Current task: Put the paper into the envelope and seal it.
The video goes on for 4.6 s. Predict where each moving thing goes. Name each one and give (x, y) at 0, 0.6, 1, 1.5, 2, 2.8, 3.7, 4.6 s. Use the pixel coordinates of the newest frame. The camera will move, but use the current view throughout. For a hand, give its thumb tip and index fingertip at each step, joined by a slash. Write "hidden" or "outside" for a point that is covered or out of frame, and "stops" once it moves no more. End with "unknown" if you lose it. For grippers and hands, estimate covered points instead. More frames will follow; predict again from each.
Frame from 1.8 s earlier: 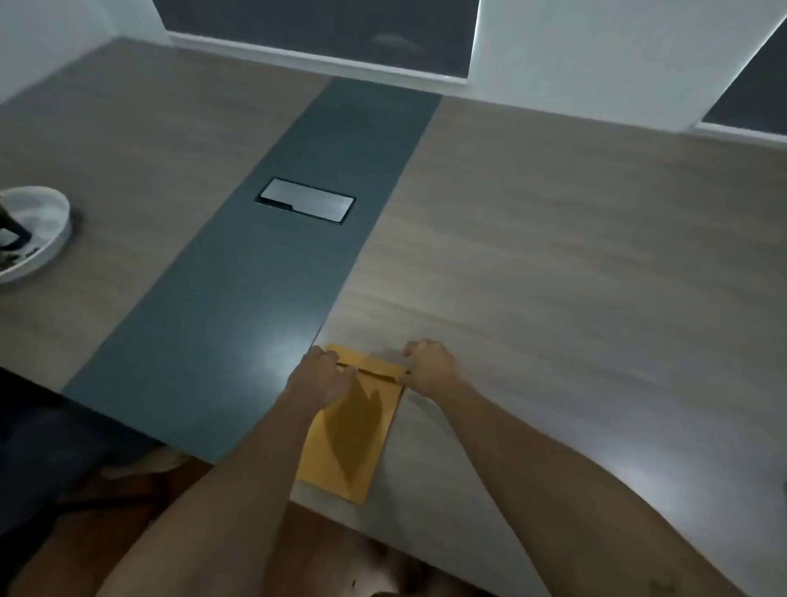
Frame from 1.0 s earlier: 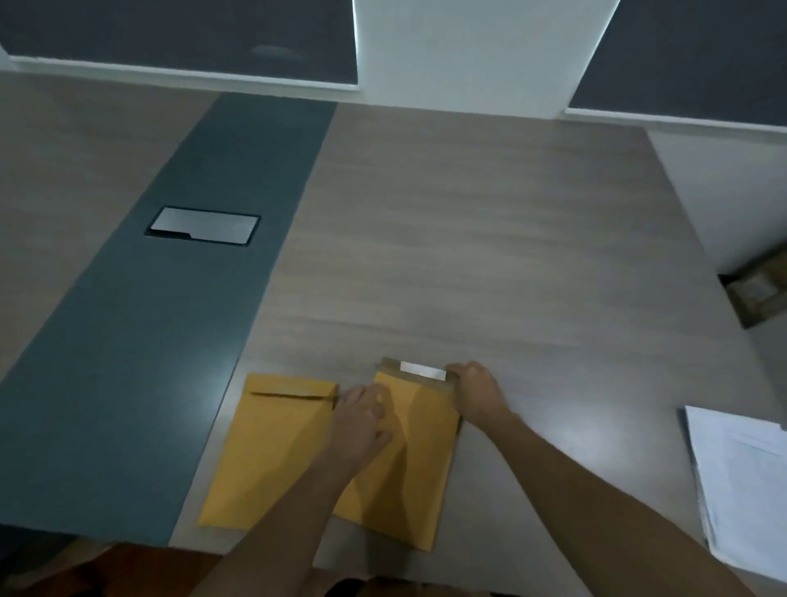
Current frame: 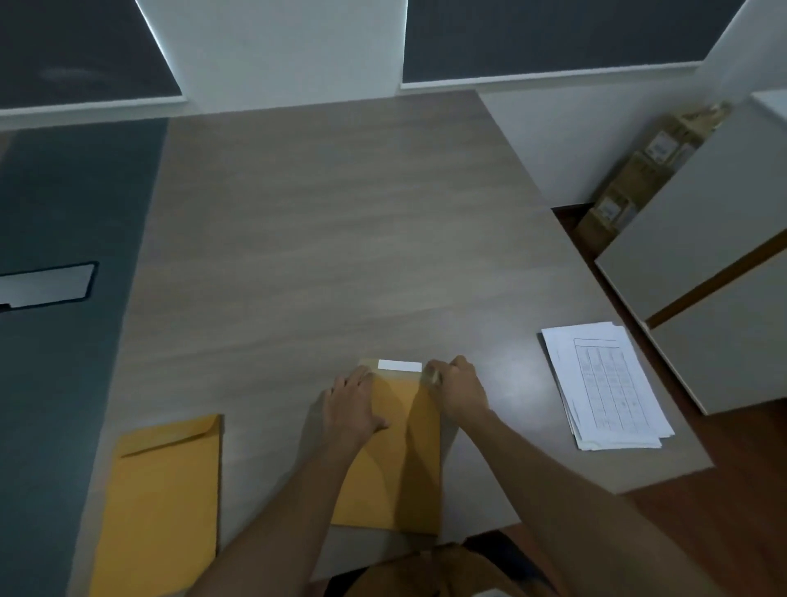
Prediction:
white printed sheets with a table: (606, 385) (606, 385) (583, 384) (579, 385) (585, 384) (585, 384) (582, 370) (427, 373)
left hand: (391, 417)/(372, 368) (533, 387)/(508, 369) (592, 387)/(572, 384) (593, 379)/(569, 368) (597, 392)/(577, 360) (604, 382)/(572, 350) (586, 360)/(574, 351) (403, 399)/(394, 380)
right hand: (434, 378)/(429, 365) (564, 361)/(574, 352) (622, 379)/(658, 372) (622, 380)/(656, 370) (622, 382)/(654, 372) (619, 383)/(652, 373) (633, 373)/(658, 365) (476, 383)/(474, 367)

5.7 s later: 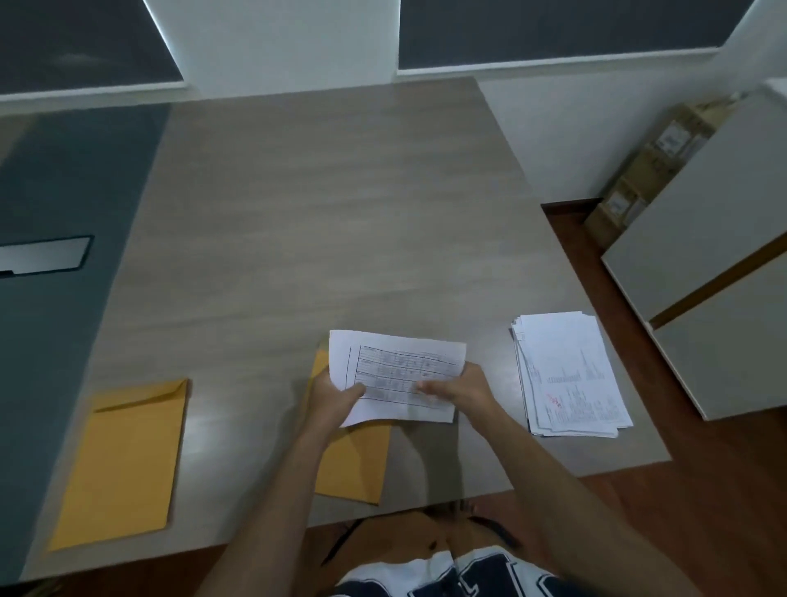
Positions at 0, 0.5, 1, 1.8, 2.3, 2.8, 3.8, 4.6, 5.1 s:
yellow paper envelope: (354, 443) (354, 443) (354, 443) (354, 443) (354, 443) (354, 443) (354, 443) (354, 443) (359, 423)
white printed sheets with a table: (396, 377) (509, 370) (598, 391) (591, 388) (575, 360) (466, 333) (351, 404) (352, 397) (429, 316)
left hand: (359, 389)/(356, 369) (473, 357)/(483, 342) (556, 366)/(523, 316) (566, 369)/(535, 338) (561, 345)/(558, 336) (463, 334)/(447, 319) (315, 429)/(304, 411) (318, 427)/(312, 408) (366, 393)/(334, 354)
right hand: (418, 391)/(429, 372) (520, 375)/(528, 364) (610, 394)/(617, 392) (599, 389)/(612, 395) (589, 363)/(607, 357) (511, 350)/(511, 346) (373, 413)/(378, 390) (374, 400)/(378, 383) (446, 321)/(457, 311)

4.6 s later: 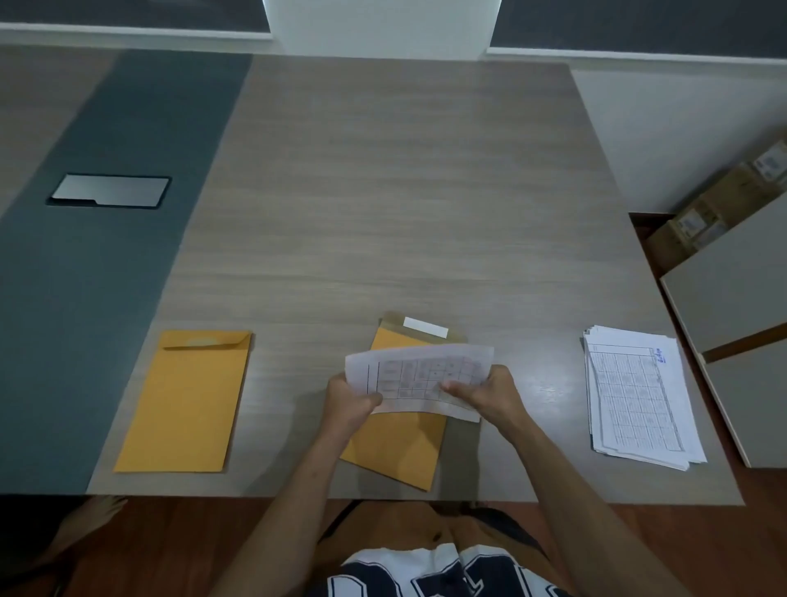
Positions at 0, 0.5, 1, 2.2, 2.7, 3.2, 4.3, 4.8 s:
yellow paper envelope: (401, 425) (414, 406) (390, 407) (384, 399) (392, 383) (397, 382) (423, 368) (414, 375)
white printed sheets with a table: (418, 379) (507, 311) (474, 309) (456, 334) (459, 336) (464, 340) hidden hidden
white adhesive backing strip: (425, 327) (417, 324) hidden hidden hidden hidden hidden (490, 347)
left hand: (379, 403)/(376, 382) (428, 378)/(400, 333) (416, 392)/(403, 334) (444, 413)/(403, 323) (448, 409)/(424, 317) (455, 408)/(427, 315) (474, 398)/(455, 298) (466, 399)/(447, 308)
right hand: (443, 387)/(447, 370) (528, 320)/(538, 310) (496, 304)/(502, 296) (475, 329)/(468, 319) (467, 338)/(460, 326) (466, 347)/(460, 335) (469, 336)/(461, 340) (468, 322)/(470, 324)

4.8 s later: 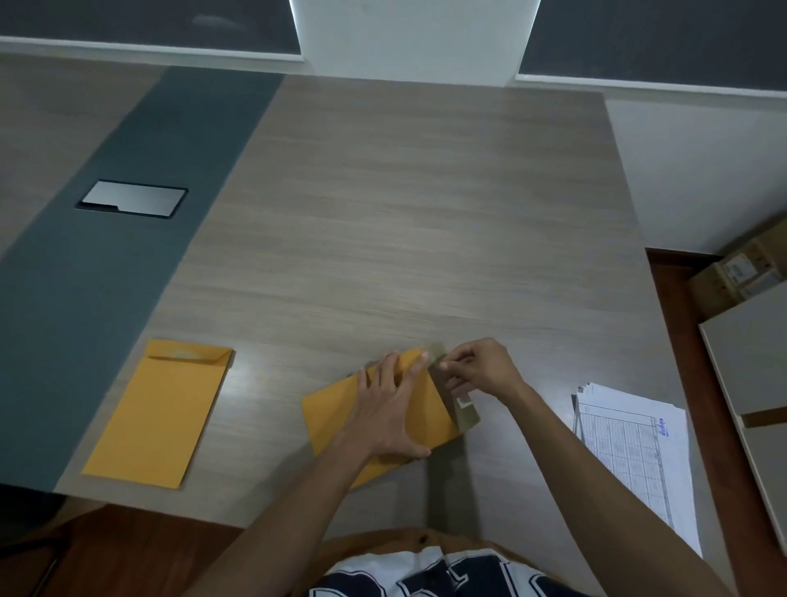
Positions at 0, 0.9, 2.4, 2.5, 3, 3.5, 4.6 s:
white adhesive backing strip: (462, 398) (444, 387) (444, 390) (442, 389) (491, 333) (505, 333) (505, 333)
left hand: (431, 450)/(421, 350) (432, 419)/(414, 366) (431, 421)/(413, 365) (432, 420)/(414, 364) (415, 371)/(397, 337) (410, 371)/(382, 332) (366, 388)/(375, 368)
right hand: (443, 368)/(446, 368) (439, 375)/(438, 364) (432, 365)/(437, 365) (434, 363)/(439, 361) (516, 336)/(516, 330) (446, 359)/(468, 327) (421, 387)/(423, 373)

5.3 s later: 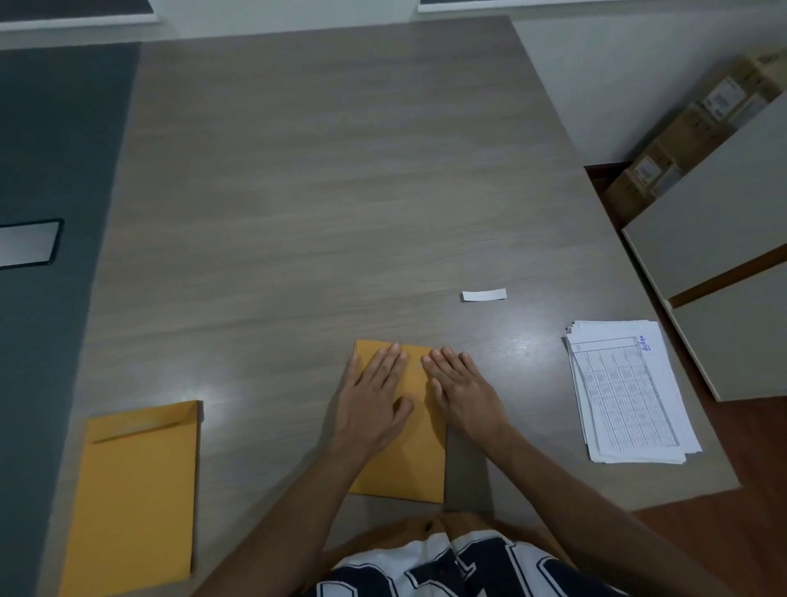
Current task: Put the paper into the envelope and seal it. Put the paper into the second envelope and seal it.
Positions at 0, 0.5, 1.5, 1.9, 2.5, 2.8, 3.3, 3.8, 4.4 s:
yellow paper envelope: (400, 422) (394, 419) (383, 298) stops
yellow paper envelope: (133, 496) (133, 496) (133, 496) (133, 496) (185, 485) (303, 465) (369, 469) (369, 464) (389, 470)
left hand: (410, 393)/(400, 354) (389, 398)/(367, 355) (375, 320)/(346, 248) (350, 337)/(324, 309) (241, 479)/(188, 465) (353, 484)/(322, 448) (410, 491)/(397, 480) (438, 443)/(432, 424) (622, 407)/(593, 402)
right hand: (438, 373)/(432, 368) (416, 398)/(428, 351) (402, 314)/(403, 245) (387, 319)/(380, 282) (308, 440)/(309, 405) (356, 434)/(361, 398) (451, 426)/(453, 414) (464, 417)/(471, 410) (664, 392)/(698, 387)

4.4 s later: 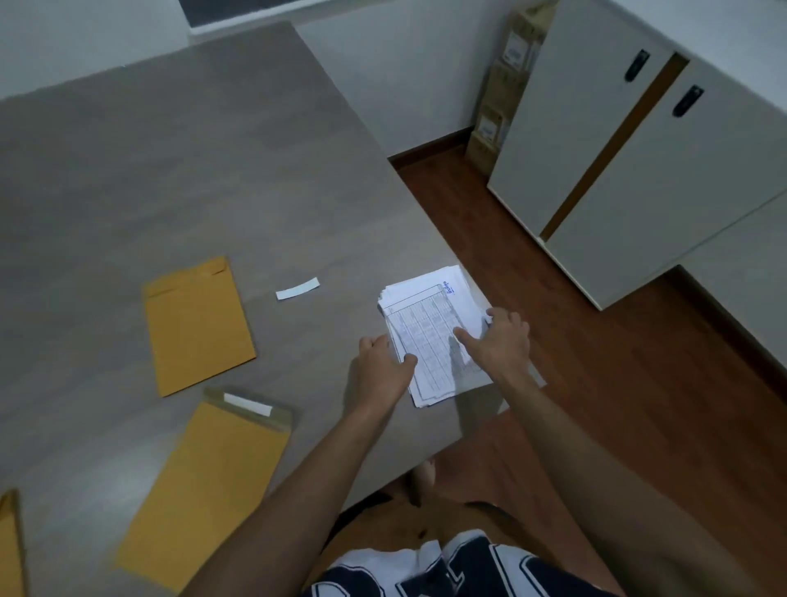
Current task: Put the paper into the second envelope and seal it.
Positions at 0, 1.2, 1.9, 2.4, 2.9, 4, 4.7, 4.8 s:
white printed sheets with blue handwriting: (440, 335) (437, 337) (437, 338) (436, 337) (442, 335) (270, 355) (242, 449) (243, 445)
left hand: (412, 353)/(399, 356) (416, 327)/(404, 305) (414, 321)/(400, 313) (425, 333)/(397, 308) (435, 321)/(402, 301) (218, 397)/(198, 380) (184, 506)/(165, 490) (187, 504)/(167, 487)
right hand: (456, 327)/(488, 312) (459, 331)/(482, 314) (457, 330)/(482, 313) (458, 330)/(482, 313) (457, 330)/(482, 313) (293, 370)/(298, 350) (241, 470)/(250, 439) (239, 472)/(245, 443)

